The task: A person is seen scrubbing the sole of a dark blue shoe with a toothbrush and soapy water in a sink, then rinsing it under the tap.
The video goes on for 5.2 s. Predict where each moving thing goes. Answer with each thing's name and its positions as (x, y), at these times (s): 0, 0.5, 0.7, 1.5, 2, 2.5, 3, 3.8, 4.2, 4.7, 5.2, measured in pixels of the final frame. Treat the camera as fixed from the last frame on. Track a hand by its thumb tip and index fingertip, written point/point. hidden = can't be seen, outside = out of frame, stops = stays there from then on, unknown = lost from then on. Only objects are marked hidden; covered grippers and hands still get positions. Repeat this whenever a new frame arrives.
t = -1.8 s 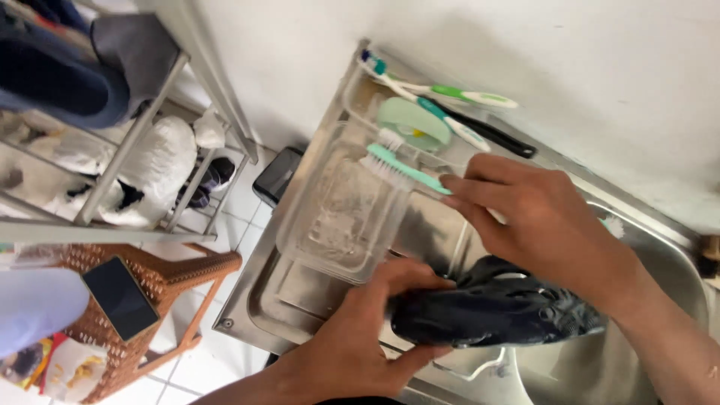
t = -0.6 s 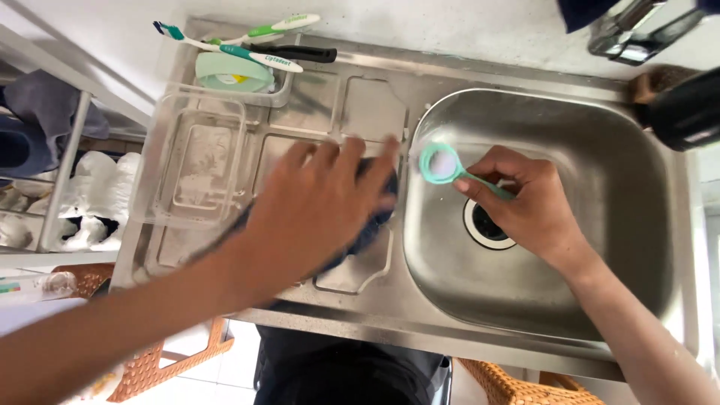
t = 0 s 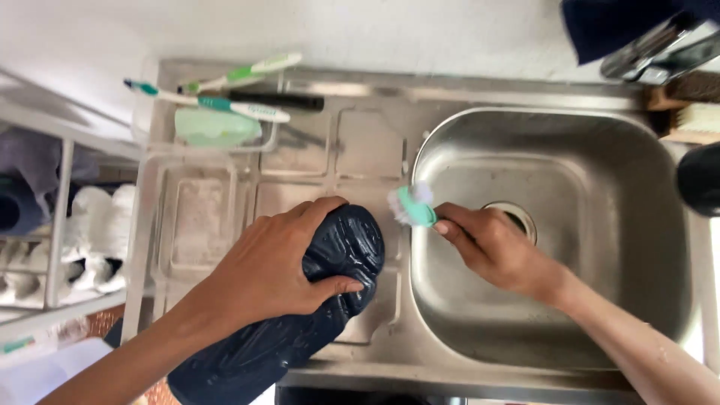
dark blue shoe: (283, 309) (304, 280) (314, 286) (316, 278) (314, 286) (294, 296) (296, 294) (304, 275) (296, 262) (300, 257) (288, 272)
mint green scrub brush: (450, 219) (445, 223) (450, 229) (472, 275) (460, 269) (467, 303) (448, 270) (464, 293) (425, 249) (458, 284) (421, 233)
left hand: (360, 285)/(349, 206) (380, 251)/(350, 195) (380, 263)/(339, 213) (374, 309)/(348, 202) (373, 313)/(353, 208) (373, 312)/(352, 206) (370, 307)/(344, 205) (379, 299)/(341, 194) (373, 286)/(329, 184) (372, 280)/(329, 176) (363, 278)/(329, 177)
right hand: (439, 229)/(443, 235) (429, 231)/(424, 223) (431, 237)/(423, 226) (444, 255)/(438, 260) (442, 252)/(434, 262) (450, 281)/(436, 246) (434, 258)/(423, 240) (443, 280)/(434, 237) (411, 251)/(394, 196) (417, 270)/(405, 215) (409, 235)/(379, 182)

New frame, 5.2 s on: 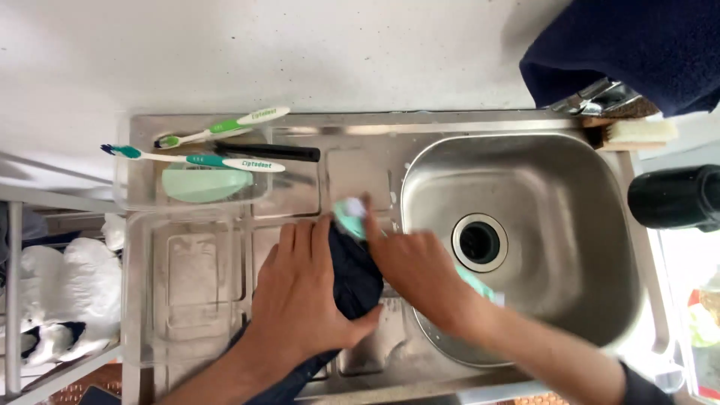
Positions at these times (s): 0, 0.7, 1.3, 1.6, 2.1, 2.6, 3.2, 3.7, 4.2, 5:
dark blue shoe: (309, 315) (313, 305) (320, 302) (322, 300) (317, 302) (315, 305) (306, 312) (305, 314) (286, 331) (310, 330)
mint green scrub brush: (419, 254) (444, 294) (450, 281) (441, 288) (425, 248) (455, 300) (444, 306) (453, 314) (437, 289) (442, 314)
left hand: (379, 308)/(338, 218) (382, 305)/(335, 217) (384, 310)/(342, 218) (383, 309)/(343, 217) (382, 315)/(344, 217) (383, 321)/(346, 222) (375, 317)/(337, 223) (376, 314)/(327, 222) outside/(300, 263) (323, 386)/(278, 299)
right hand: (407, 256)/(375, 211) (421, 281)/(393, 230) (439, 272)/(396, 228) (426, 266)/(394, 233) (409, 251)/(376, 206) (428, 286)/(409, 256) (413, 269)/(386, 243) (420, 280)/(385, 253) (405, 279)/(385, 234) (418, 278)/(380, 261)

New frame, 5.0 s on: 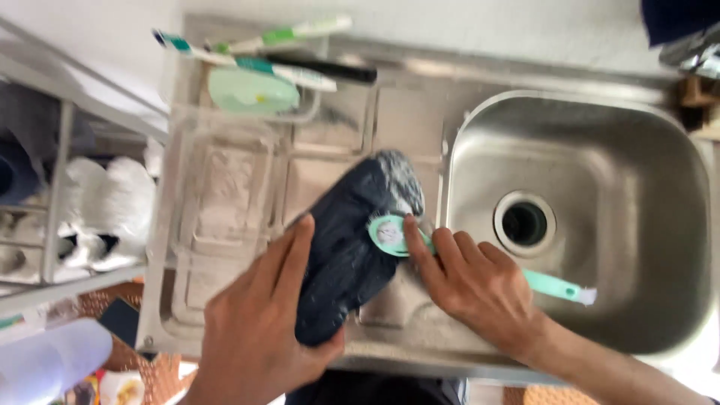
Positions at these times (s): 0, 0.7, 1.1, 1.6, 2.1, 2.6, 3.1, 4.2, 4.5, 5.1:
dark blue shoe: (335, 256) (338, 257) (348, 264) (345, 254) (343, 246) (347, 241) (356, 268) (387, 231) (380, 243) (377, 251)
mint green scrub brush: (481, 266) (482, 253) (477, 231) (473, 201) (471, 198) (501, 198) (486, 216) (495, 176) (486, 204) (527, 204)
left hand: (339, 318)/(308, 213) (355, 306)/(308, 217) (350, 321)/(313, 217) (342, 316)/(316, 211) (347, 295)/(317, 216) (309, 261)/(319, 218) (307, 278)/(320, 250) (352, 238)/(373, 207) (347, 258)/(373, 210) (338, 267)/(374, 224)
right hand: (459, 225)/(420, 199) (455, 219)/(419, 199) (442, 215)/(408, 196) (442, 194)/(420, 174) (424, 175)/(398, 149) (448, 232)/(467, 230) (459, 219)/(479, 210) (475, 217)/(469, 203) (468, 206)/(475, 199) (488, 211)/(473, 203)

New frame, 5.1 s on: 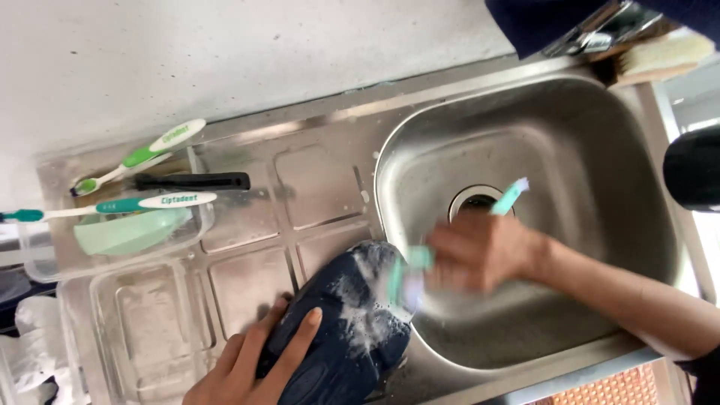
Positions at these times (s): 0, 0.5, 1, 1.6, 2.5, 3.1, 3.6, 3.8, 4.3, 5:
dark blue shoe: (332, 335) (342, 320) (344, 340) (334, 331) (340, 327) (333, 321) (348, 321) (344, 318) (337, 322) (337, 338)
mint green scrub brush: (459, 239) (453, 224) (451, 237) (430, 230) (449, 215) (466, 215) (454, 256) (442, 259) (452, 221) (450, 242)
left hand: (300, 365)/(316, 313) (295, 344)/(313, 310) (292, 355)/(320, 314) (305, 364)/(322, 309) (339, 375)/(324, 312) (287, 353)/(322, 308) (306, 329)/(330, 314) (308, 330)/(324, 301) (320, 353)/(328, 312) (301, 361)/(326, 307)
right hand: (426, 252)/(404, 261) (423, 264)/(402, 271) (424, 254)/(415, 249) (406, 244)/(406, 227) (431, 235)/(403, 220) (442, 277)/(451, 267) (437, 266)/(436, 254) (435, 263)/(451, 253) (429, 265)/(434, 271) (439, 232)/(425, 236)

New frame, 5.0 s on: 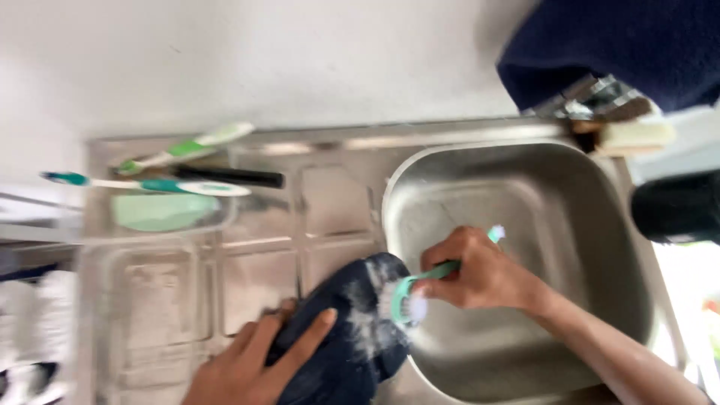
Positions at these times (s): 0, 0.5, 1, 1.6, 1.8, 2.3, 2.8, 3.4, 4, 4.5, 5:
dark blue shoe: (332, 340) (323, 344) (326, 348) (339, 360) (338, 358) (341, 363) (335, 361) (340, 363) (343, 366) (341, 349) (306, 351)
mint green scrub brush: (448, 268) (457, 243) (457, 269) (457, 250) (458, 239) (467, 245) (464, 247) (462, 237) (448, 246) (462, 239) (458, 258)
left hand: (293, 360)/(328, 306) (314, 397)/(324, 309) (284, 382)/(321, 314) (288, 354)/(339, 341) (291, 371)/(339, 342) (284, 355)/(338, 338) (288, 366)/(337, 335) (282, 353)/(340, 333) (290, 359)/(341, 328) (295, 343)/(338, 315) outside/(331, 304)
right hand: (439, 257)/(426, 259) (422, 291)/(443, 283) (422, 302)/(452, 284) (440, 319)/(453, 274) (440, 309)/(451, 260) (441, 328)/(452, 277) (442, 321)/(456, 276) (439, 291)/(455, 247) (427, 270)/(439, 238) (427, 268)/(448, 249) (424, 269)/(454, 275)

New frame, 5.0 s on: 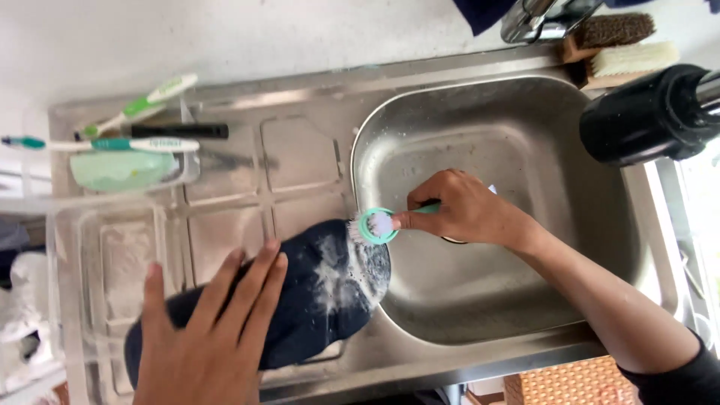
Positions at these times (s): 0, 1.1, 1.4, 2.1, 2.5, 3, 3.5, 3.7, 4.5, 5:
dark blue shoe: (264, 304) (288, 309) (293, 309) (295, 313) (291, 314) (293, 308) (301, 304) (302, 302) (304, 306) (299, 299)
mint green scrub brush: (428, 210) (434, 196) (417, 221) (438, 226) (423, 246) (437, 193) (447, 199) (468, 179) (419, 254) (429, 203)
left hand: (262, 361)/(282, 257) (339, 351)/(325, 245) (340, 352)/(326, 244) (339, 353)/(328, 246) (339, 351)/(327, 248) (341, 353)/(325, 248) (342, 350)/(324, 246) (343, 350)/(320, 248) (341, 347)/(315, 247) (341, 342)/(316, 241)
right hand: (391, 223)/(425, 229) (393, 242)/(437, 226) (366, 260)/(398, 238) (402, 254)/(431, 232) (404, 265)/(415, 237) (404, 250)/(428, 220) (388, 244)/(430, 219) (398, 217)/(463, 206) (399, 262)/(417, 234) (388, 249)/(424, 228)

